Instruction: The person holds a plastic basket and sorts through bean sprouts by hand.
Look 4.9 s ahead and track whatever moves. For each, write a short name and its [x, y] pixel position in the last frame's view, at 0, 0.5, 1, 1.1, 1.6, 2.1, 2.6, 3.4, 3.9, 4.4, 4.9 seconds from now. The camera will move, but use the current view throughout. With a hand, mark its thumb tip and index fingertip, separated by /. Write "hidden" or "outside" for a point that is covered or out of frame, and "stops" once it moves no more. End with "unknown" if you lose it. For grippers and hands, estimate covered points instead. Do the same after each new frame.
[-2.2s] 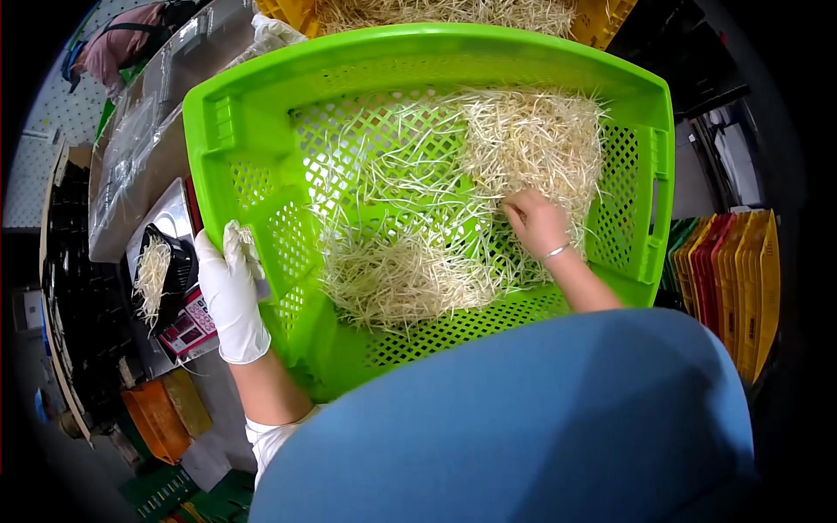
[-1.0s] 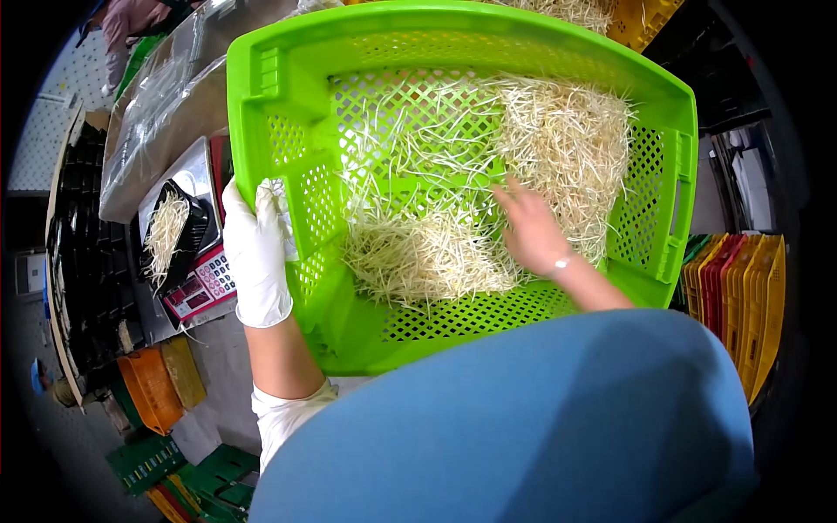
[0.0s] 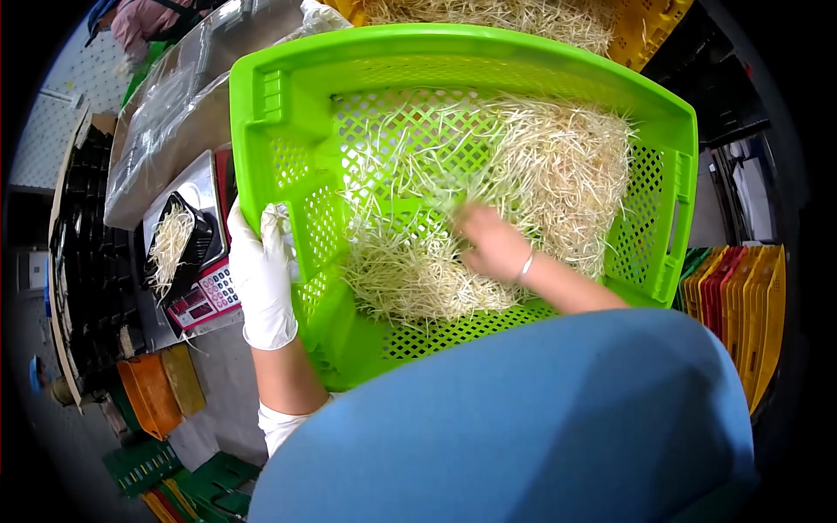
green plastic basket: [460, 203] [457, 199] [455, 195] [453, 195] [452, 200] [435, 193] [433, 194] [470, 205] [472, 205] [461, 211] [451, 201]
loose bean sprouts: [492, 213] [490, 213] [488, 209] [484, 208] [484, 209] [471, 207] [467, 210] [501, 214] [499, 216] [495, 222] [484, 209]
right hand: [473, 240]/[460, 212] [457, 280]/[442, 267] [493, 190]/[489, 180] [447, 177]/[453, 174] [416, 171]/[424, 170] [368, 170]/[367, 159] [410, 165]/[415, 157] [557, 250]/[562, 214] [568, 245]/[573, 211] [618, 164]/[619, 148] [485, 156]/[484, 121]

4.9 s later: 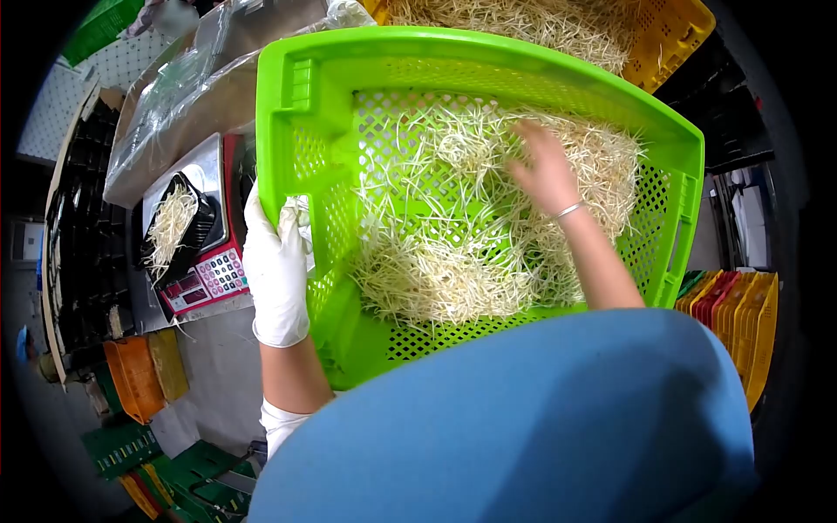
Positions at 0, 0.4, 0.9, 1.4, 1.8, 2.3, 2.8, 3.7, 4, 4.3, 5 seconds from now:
green plastic basket: [473, 205] [475, 204] [476, 206] [469, 203] [476, 205] [477, 207] [480, 210] [499, 210] stops
loose bean sprouts: [500, 216] [502, 215] [501, 216] [495, 217] [503, 219] [503, 221] [508, 223] [522, 227] stops
right hand: [505, 164]/[507, 130] [443, 206]/[443, 180] [470, 191]/[477, 151] [448, 189]/[453, 149] [428, 287]/[416, 250] [515, 266]/[513, 245] [520, 252]/[519, 244] [557, 302]/[550, 269] [543, 323]/[535, 297] [505, 350]/[492, 320] [564, 288]/[563, 261]

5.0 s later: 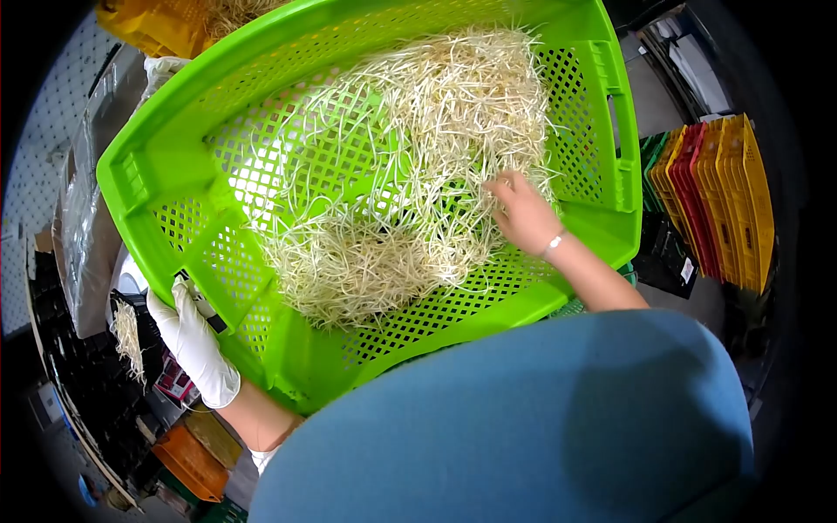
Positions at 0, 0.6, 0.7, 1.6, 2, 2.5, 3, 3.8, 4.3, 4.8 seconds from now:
right hand: [497, 223]/[485, 194] [430, 277]/[408, 246] [439, 287]/[420, 256] [418, 258]/[396, 236] [434, 169]/[437, 168] [663, 246]/[665, 245] [483, 258]/[467, 228] [476, 231]/[471, 205] [483, 214]/[482, 213] [625, 256]/[623, 242]

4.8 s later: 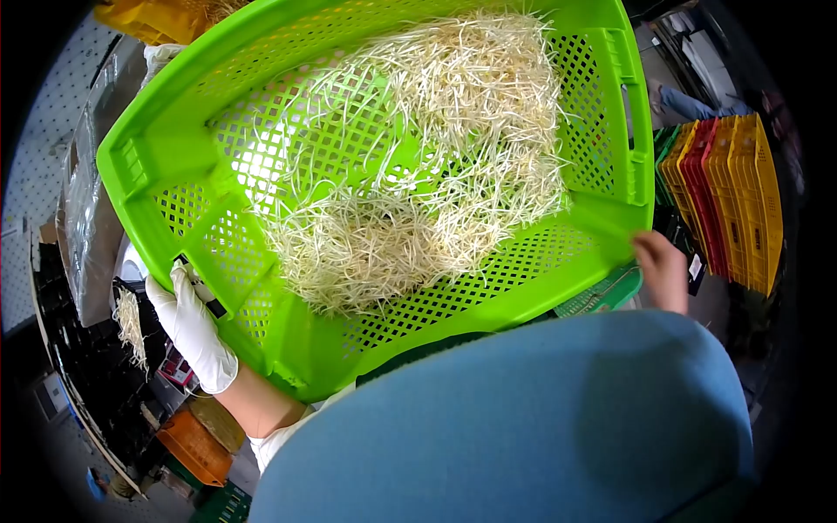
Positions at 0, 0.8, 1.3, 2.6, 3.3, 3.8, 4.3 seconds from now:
green plastic basket: [387, 162] [372, 168] [363, 171] [369, 168] [371, 169] [384, 163] [379, 165]
loose bean sprouts: [426, 163] [411, 168] [407, 170] [410, 169] [415, 171] stops
right hand: [634, 251]/[633, 235] [438, 258]/[432, 249] [446, 218]/[449, 215] [465, 203]/[452, 167] [468, 253]/[466, 223] [413, 310]/[392, 267] [487, 212]/[497, 211]

